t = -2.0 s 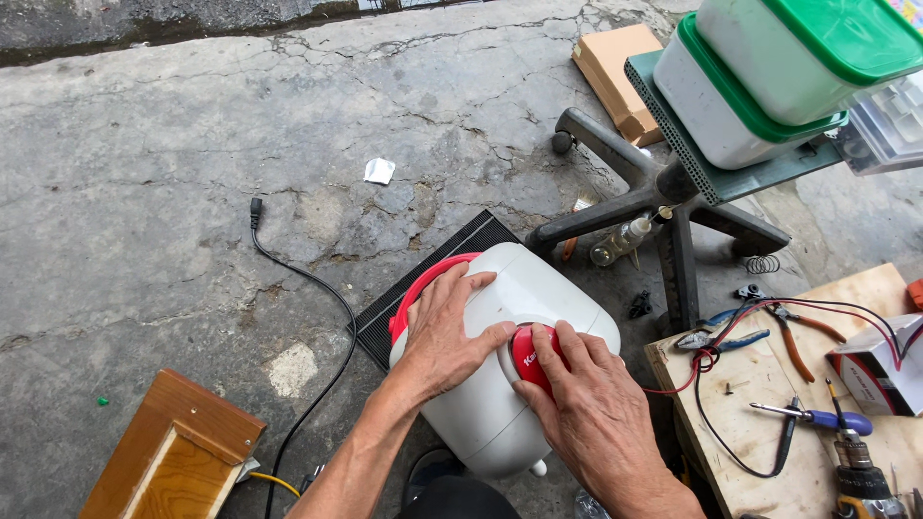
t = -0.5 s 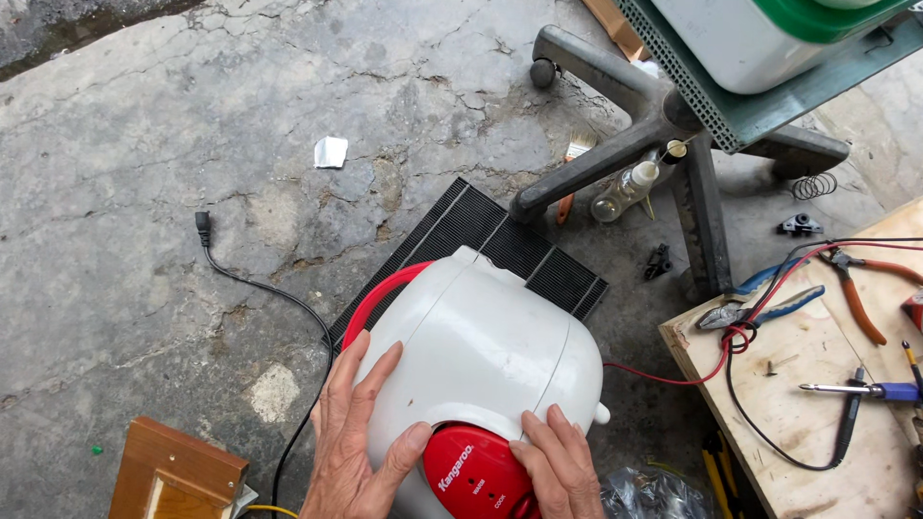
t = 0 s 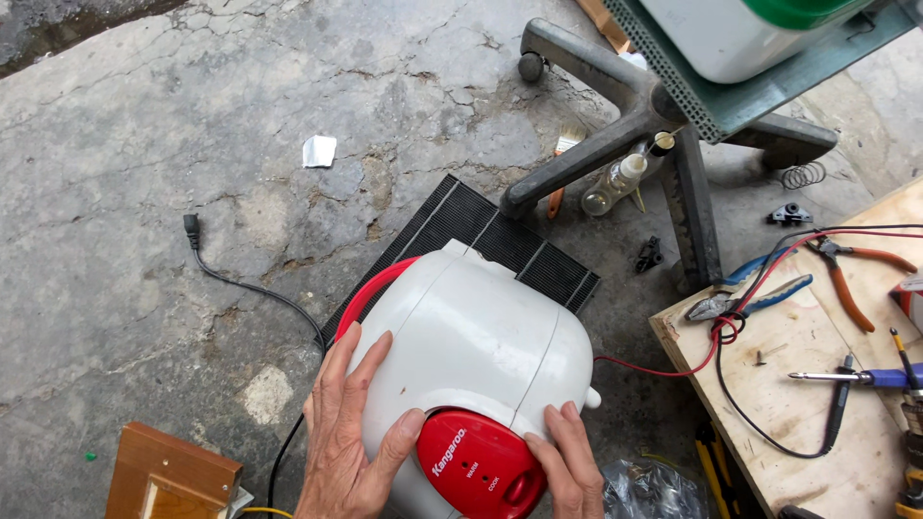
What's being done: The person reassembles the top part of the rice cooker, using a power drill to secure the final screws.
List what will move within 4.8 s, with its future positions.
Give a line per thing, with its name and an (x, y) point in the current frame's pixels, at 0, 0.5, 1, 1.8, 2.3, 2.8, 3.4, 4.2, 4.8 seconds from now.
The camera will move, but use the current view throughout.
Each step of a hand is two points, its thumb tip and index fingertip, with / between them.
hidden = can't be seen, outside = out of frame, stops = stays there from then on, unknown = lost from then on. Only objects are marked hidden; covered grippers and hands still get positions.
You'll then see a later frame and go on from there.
white and red rice cooker: (469, 378) (470, 381) (456, 393) (447, 395) (447, 399) (443, 402) (443, 401) (453, 407) (454, 380)
left hand: (414, 427)/(384, 346) (423, 410)/(399, 332) (449, 366)/(425, 296) (447, 359)/(425, 293) (447, 363)/(421, 293) (443, 373)/(416, 298) (439, 395)/(415, 298) (448, 421)/(415, 359) (425, 367)/(388, 299)
right hand: (531, 494)/(529, 443) (468, 502)/(532, 423) (509, 468)/(543, 371) (494, 460)/(521, 366) (459, 431)/(467, 360) (462, 434)/(467, 377) (462, 437)/(460, 388) (461, 429)/(472, 391) (541, 385)/(579, 345)

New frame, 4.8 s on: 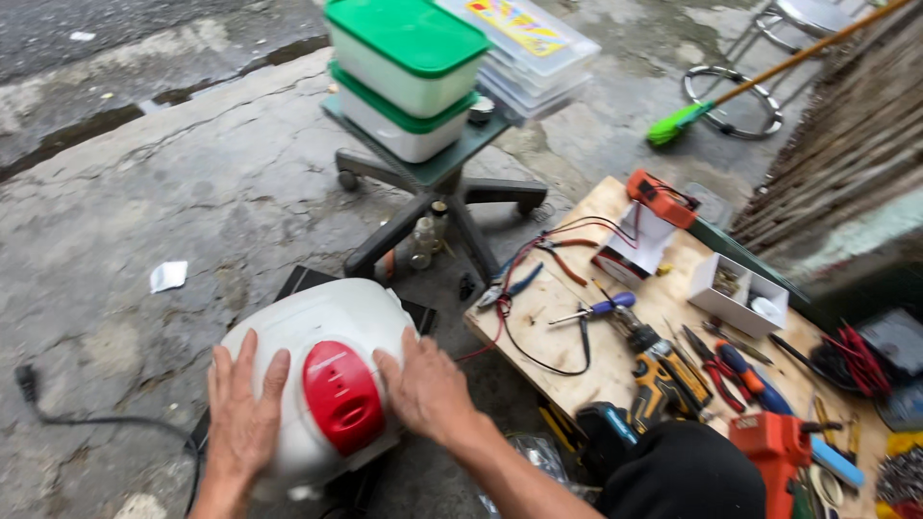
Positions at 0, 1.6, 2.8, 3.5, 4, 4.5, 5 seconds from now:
white and red rice cooker: (314, 382) (341, 347) (339, 357) (335, 356) stops
looped metal wire pick: hidden (731, 316) (374, 364) (377, 371) (382, 365) hidden hidden
left hand: (283, 365)/(250, 341) (324, 383)/(274, 354) (366, 391)/(323, 362) (372, 395)/(335, 361) (375, 396)/(337, 360) (372, 385)/(340, 359) (364, 376)/(338, 356)
right hand: (378, 362)/(408, 337) (733, 316)/(731, 312) (384, 377)/(371, 364) (387, 377)/(372, 381) (388, 370)/(382, 384) (399, 397)/(397, 390) (400, 398)/(394, 387)

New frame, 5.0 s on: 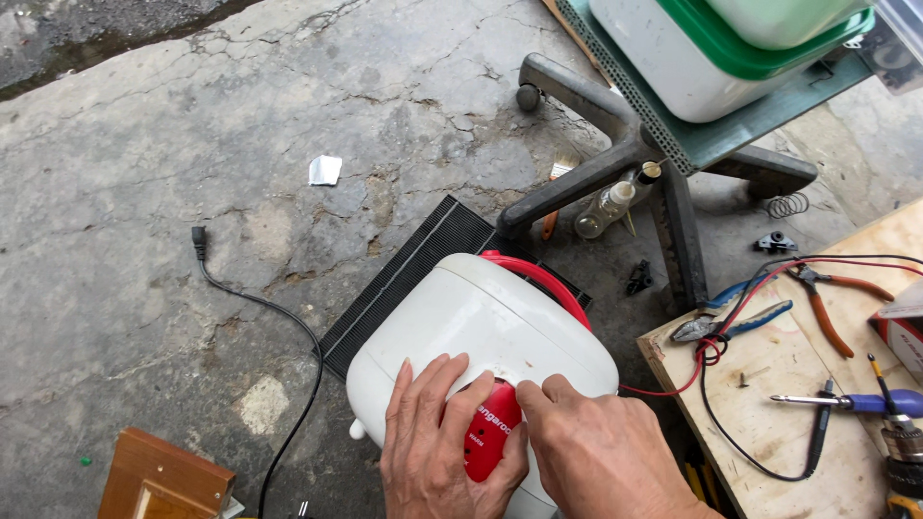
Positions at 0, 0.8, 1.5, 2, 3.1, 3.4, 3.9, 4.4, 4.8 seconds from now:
white and red rice cooker: (482, 378) (488, 401) (523, 417) (521, 425) (504, 371) (501, 369) (493, 369) (482, 375) (478, 382)
looped metal wire pick: hidden (554, 398) (554, 433) (559, 406) (602, 399) (588, 408) (547, 447) (547, 463) (540, 444)
left hand: (519, 423)/(492, 385) (510, 429)/(476, 378) (512, 428)/(472, 372) (519, 455)/(472, 402) (496, 419)/(465, 359) (498, 413)/(472, 362) stops
right hand: (544, 435)/(539, 416) (569, 439)/(550, 420) (559, 463)/(541, 446) (575, 443)/(547, 413) (563, 397)/(543, 380) (543, 406)/(534, 389) (511, 419)/(502, 400) (516, 430)/(508, 403) (503, 422)/(496, 396)

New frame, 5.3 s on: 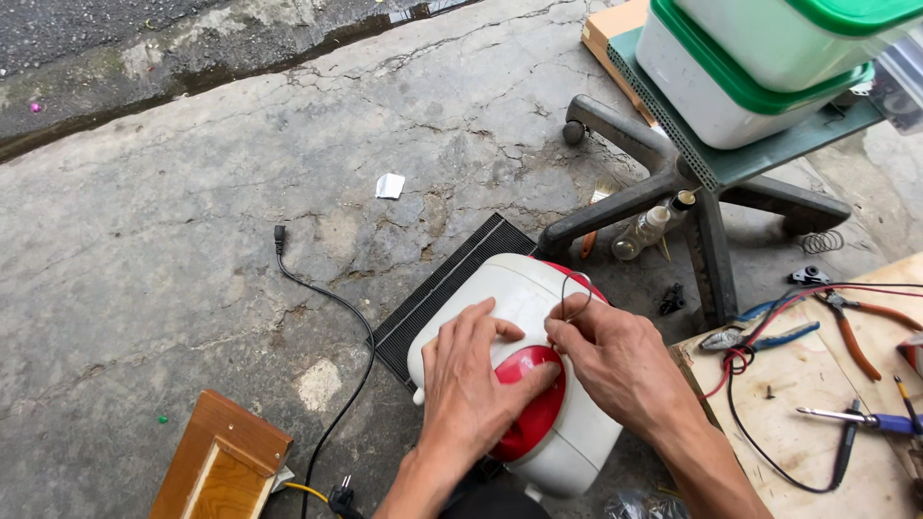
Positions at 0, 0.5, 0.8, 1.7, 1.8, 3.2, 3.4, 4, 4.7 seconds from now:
white and red rice cooker: (519, 372) (537, 391) (505, 389) (510, 372) (515, 370) (529, 359) (523, 363) (489, 389) (488, 409)
looped metal wire pick: (571, 308) (639, 390) (583, 304) (524, 250) (530, 253) hidden hidden (631, 355) (520, 297)
left hand: (550, 379)/(518, 345) (551, 383)/(480, 295) (524, 386)/(440, 329) (500, 374)/(442, 328) (502, 412)/(447, 338) (527, 299)/(502, 273) (507, 329)/(477, 290) (517, 378)/(452, 306) (490, 402)/(445, 323)
right hand: (556, 334)/(554, 344) (628, 406)/(610, 379) (593, 329)/(582, 304) (541, 276)/(539, 260) (545, 278)/(544, 260) unknown

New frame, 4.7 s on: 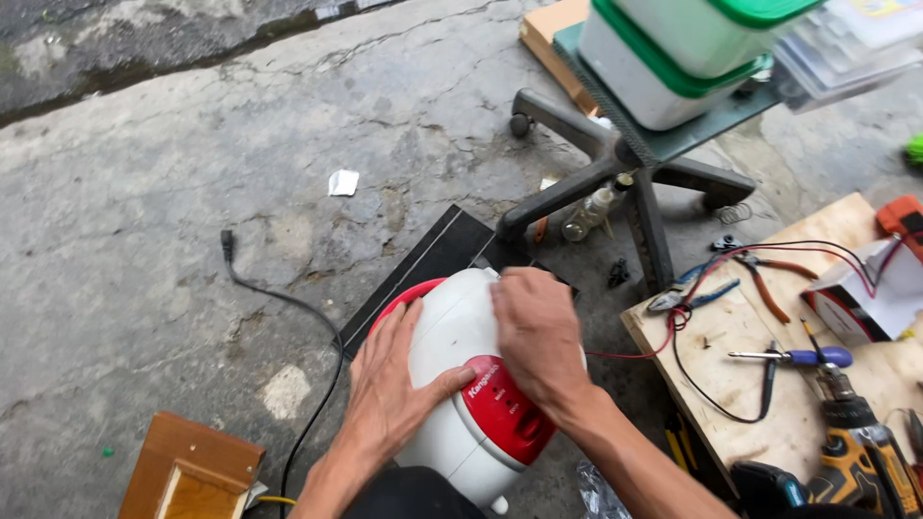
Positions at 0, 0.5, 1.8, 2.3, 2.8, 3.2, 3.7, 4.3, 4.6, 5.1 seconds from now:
white and red rice cooker: (469, 382) (490, 397) (505, 390) (490, 384) (486, 370) (500, 373) (525, 378) (531, 393) (528, 401) (511, 396)
looped metal wire pick: (492, 272) (621, 438) (833, 391) (807, 418) stops
small dark screw: (707, 343) (707, 343) (707, 343) (707, 343) (713, 336) (717, 330) (723, 324) (568, 382) stops
left hand: (471, 374)/(418, 308) (514, 465)/(524, 364) (522, 410)/(503, 335) (460, 366)/(450, 315) (440, 355)/(429, 302) (530, 395)/(526, 330) (550, 386)/(549, 328) (541, 381)/(547, 334) (536, 375)/(544, 332) (497, 351)/(502, 305)
right hand: (496, 298)/(500, 311) (597, 454)/(581, 454) (830, 427)/(817, 426) (580, 306)/(608, 252) (444, 298)/(476, 246) (696, 336)/(699, 321) (723, 347)/(711, 351) (575, 397)/(565, 394) (573, 401)/(564, 401) (568, 399)/(559, 400)

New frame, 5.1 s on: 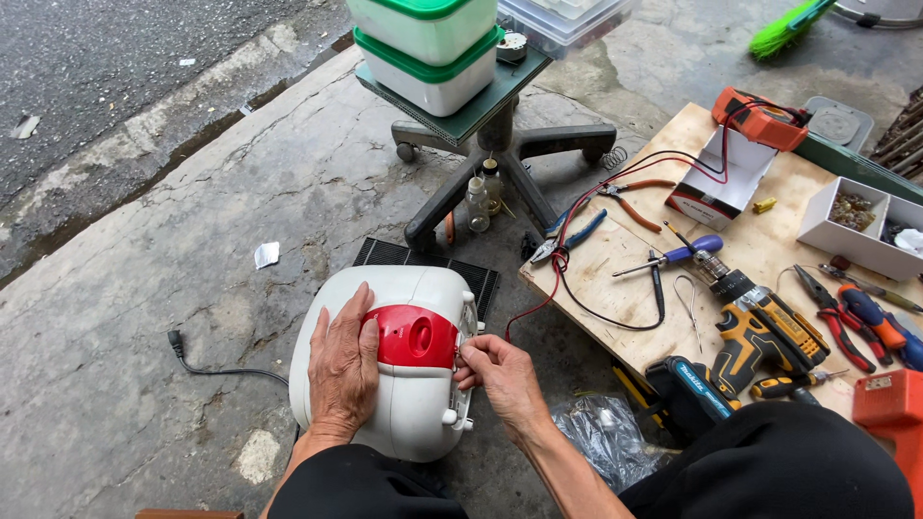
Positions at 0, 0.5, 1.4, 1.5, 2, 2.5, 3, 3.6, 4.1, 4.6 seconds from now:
yellow and black cordless drill: (750, 333) (750, 333) (750, 333) (750, 333) (750, 333) (750, 333) (750, 333) (776, 322) (734, 363) (675, 418)
left hand: (370, 332)/(367, 294) (367, 337)/(366, 301) (367, 339)/(368, 303) (368, 338)/(369, 303) (368, 340)/(370, 305) (375, 340)/(376, 307) (369, 339)/(373, 289) (514, 512)/(510, 460) outside unknown
right hand: (464, 356)/(458, 360) (464, 355)/(458, 363) (467, 345)/(466, 371) (467, 344)/(471, 371) (466, 357)/(472, 379) (594, 335)/(570, 345) (795, 374)/(778, 381) (757, 337)/(773, 350) unknown

